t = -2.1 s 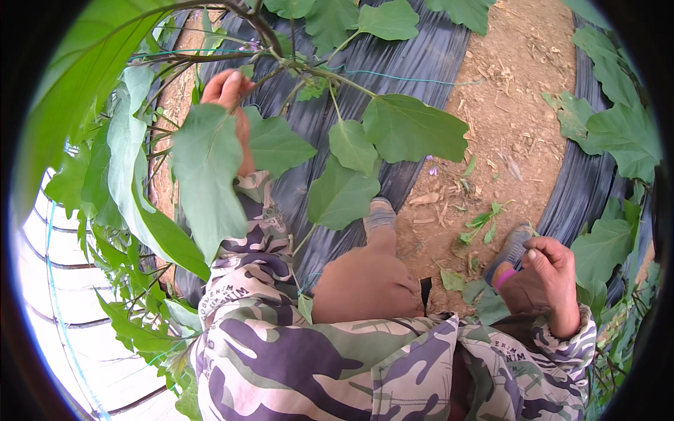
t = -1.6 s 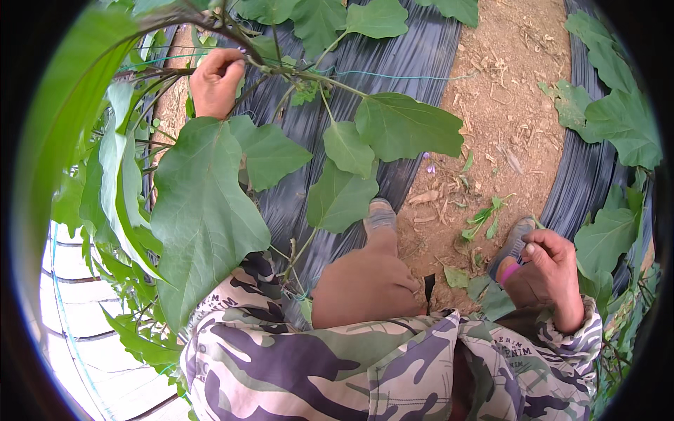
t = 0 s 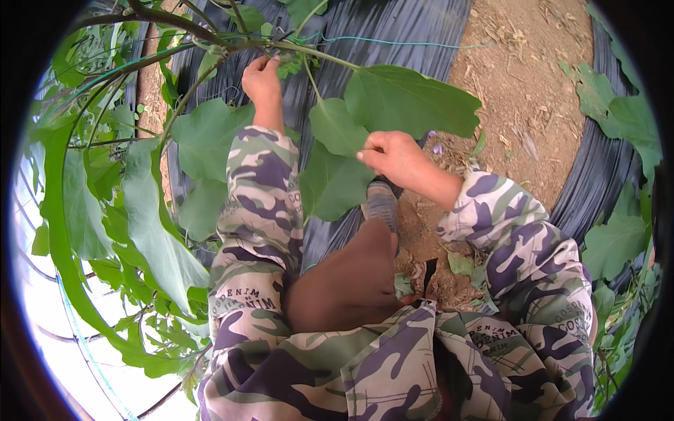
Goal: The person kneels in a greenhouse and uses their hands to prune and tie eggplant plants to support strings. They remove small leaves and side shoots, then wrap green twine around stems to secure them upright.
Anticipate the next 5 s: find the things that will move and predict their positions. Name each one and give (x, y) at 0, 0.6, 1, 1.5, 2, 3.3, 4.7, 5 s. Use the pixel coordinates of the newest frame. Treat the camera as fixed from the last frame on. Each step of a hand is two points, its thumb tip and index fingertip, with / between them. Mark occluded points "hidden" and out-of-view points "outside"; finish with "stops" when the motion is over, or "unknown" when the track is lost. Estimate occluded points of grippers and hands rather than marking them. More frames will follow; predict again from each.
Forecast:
left hand: (276, 59)/(269, 62) (277, 60)/(280, 62) (276, 58)/(280, 61) (272, 62)/(280, 63) (275, 61)/(278, 66) (271, 67)/(278, 58) (314, 66)/(315, 62) (318, 71)/(318, 69)
right hand: (361, 154)/(370, 157) (305, 70)/(302, 57) (299, 66)/(299, 65) (309, 65)/(308, 63) (298, 77)/(302, 71) (302, 82)/(311, 85) (432, 123)/(437, 130) (433, 125)/(437, 133)

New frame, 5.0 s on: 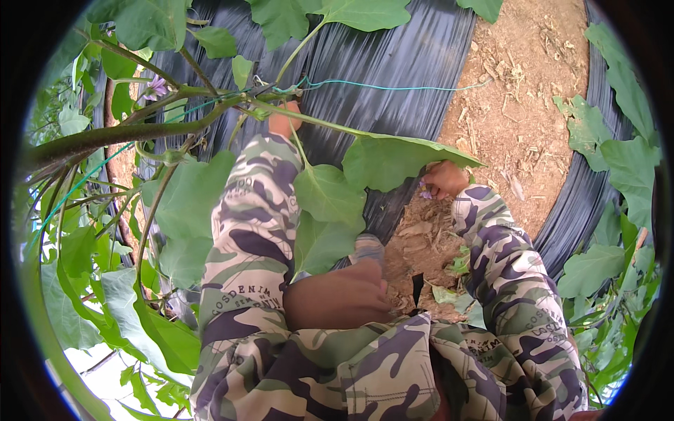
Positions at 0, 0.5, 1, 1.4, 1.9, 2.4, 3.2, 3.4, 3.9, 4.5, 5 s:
small leafy side shoot: hidden (263, 97) (275, 122) (391, 166) (452, 248) stops
left hand: (294, 107)/(294, 104) (259, 114)/(256, 109) (274, 174)/(265, 173) (400, 386)/(397, 362) outside (539, 372)/(548, 364) (553, 356)/(555, 346) (551, 361)/(553, 350) (550, 368)/(556, 360) (583, 294)/(588, 278) (595, 209)/(599, 197)
right hand: (424, 178)/(428, 185) (425, 184)/(430, 186) (463, 248)/(464, 246) (459, 321)/(462, 316) (502, 419)/(496, 418) outside (536, 370)/(539, 363) (542, 376)/(544, 370) (574, 396)/(575, 392) (609, 315)/(607, 309) (611, 280)/(606, 275)

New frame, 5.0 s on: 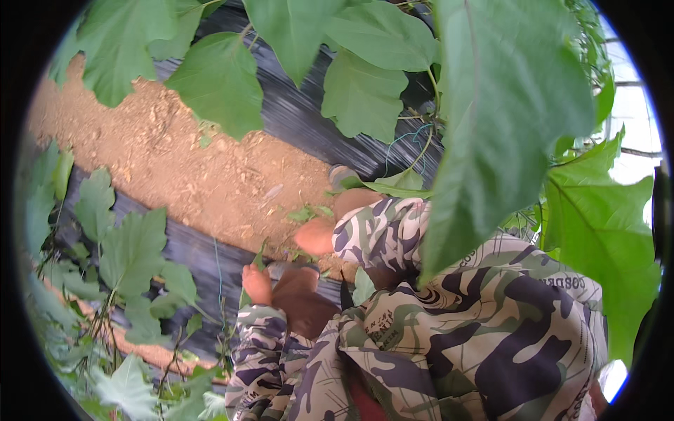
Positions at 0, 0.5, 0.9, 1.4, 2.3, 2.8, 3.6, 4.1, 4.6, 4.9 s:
left hand: (267, 273)/(260, 271) (227, 351)/(199, 343) (91, 319)/(80, 308) (61, 302)/(60, 309) outside outside outside unknown
right hand: (319, 249)/(318, 246) (358, 318)/(358, 304) (189, 312)/(197, 309) (146, 174)/(151, 172) (38, 296)/(40, 297) (58, 306)/(59, 302) (59, 310)/(60, 308) unknown

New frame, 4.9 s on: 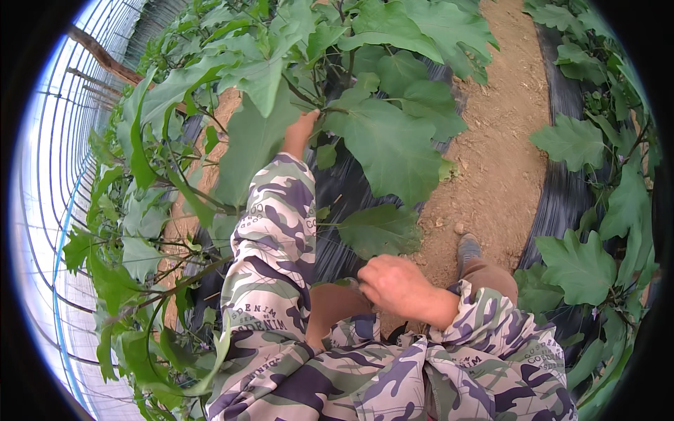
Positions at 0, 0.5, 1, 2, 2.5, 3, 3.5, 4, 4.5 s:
left hand: (311, 109)/(306, 118) (323, 102)/(319, 106) (307, 110)/(310, 110) (321, 86)/(320, 88) (320, 91)/(322, 93) (336, 166)/(334, 172) (334, 150)/(334, 147) (320, 111)/(319, 110) (314, 69)/(316, 66)
right hand: (365, 287)/(369, 279) (372, 271)/(377, 264) (388, 268)/(393, 262) (383, 259)/(387, 252) (379, 258)/(383, 251) (381, 263)/(385, 256) (380, 273)/(382, 264) (395, 269)/(393, 261) (396, 263)/(394, 255)

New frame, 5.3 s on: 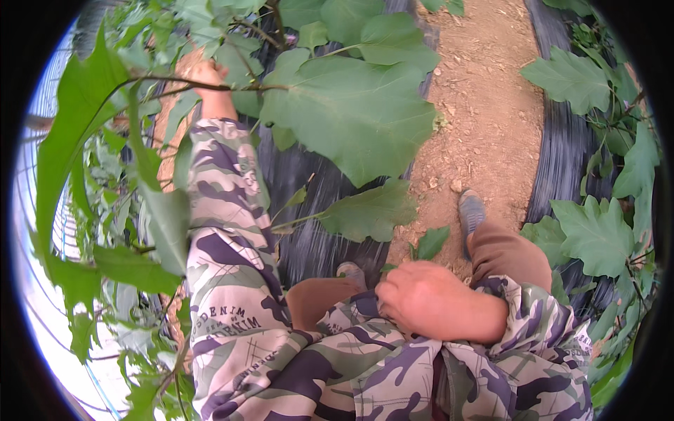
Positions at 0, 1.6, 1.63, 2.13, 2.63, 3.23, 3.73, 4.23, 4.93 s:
small yellow withered leaf: hidden hidden hidden hidden hidden hidden hidden (286, 300) (321, 402)
light green leaf with stalk: hidden hidden hidden hidden hidden hidden hidden (293, 256) (446, 283)
left hand: (211, 61)/(214, 60) (265, 249)/(264, 245) (266, 247)/(265, 243) (275, 249)/(275, 248) (286, 250)/(285, 250) (278, 259)/(279, 259) (277, 234)/(276, 231) (268, 298)/(267, 294) (288, 382)/(280, 381)
right hand: (394, 308)/(393, 297) (326, 282)/(328, 280) (327, 282)/(328, 279) (350, 279)/(353, 276) (361, 273)/(362, 270) (380, 292)/(381, 286) (373, 309)/(373, 303) (368, 320)/(363, 314) (430, 263)/(435, 254)

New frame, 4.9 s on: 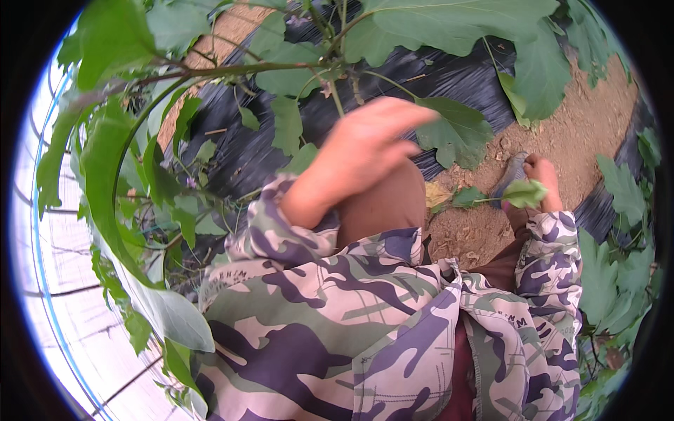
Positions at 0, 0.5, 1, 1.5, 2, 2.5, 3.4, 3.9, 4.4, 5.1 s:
light green leaf with stalk: (523, 193) (440, 177) hidden hidden hidden hidden hidden hidden hidden hidden
left hand: (402, 141)/(424, 116) (335, 77)/(332, 74) (340, 63)/(335, 57) (341, 62)/(338, 60) (340, 61)/(339, 57) (340, 63)/(337, 58) (340, 67)/(339, 64) (321, 77)/(323, 74) (326, 72)/(326, 76) (330, 72)/(328, 76)
right hand: (526, 164)/(528, 163) (440, 159)/(441, 157) (384, 108)/(384, 109) (348, 77)/(351, 73) (375, 103)/(379, 103) (430, 180)/(430, 177) (442, 187)/(441, 186) (361, 120)/(357, 115) (353, 130)/(351, 127) (346, 80)/(349, 78)

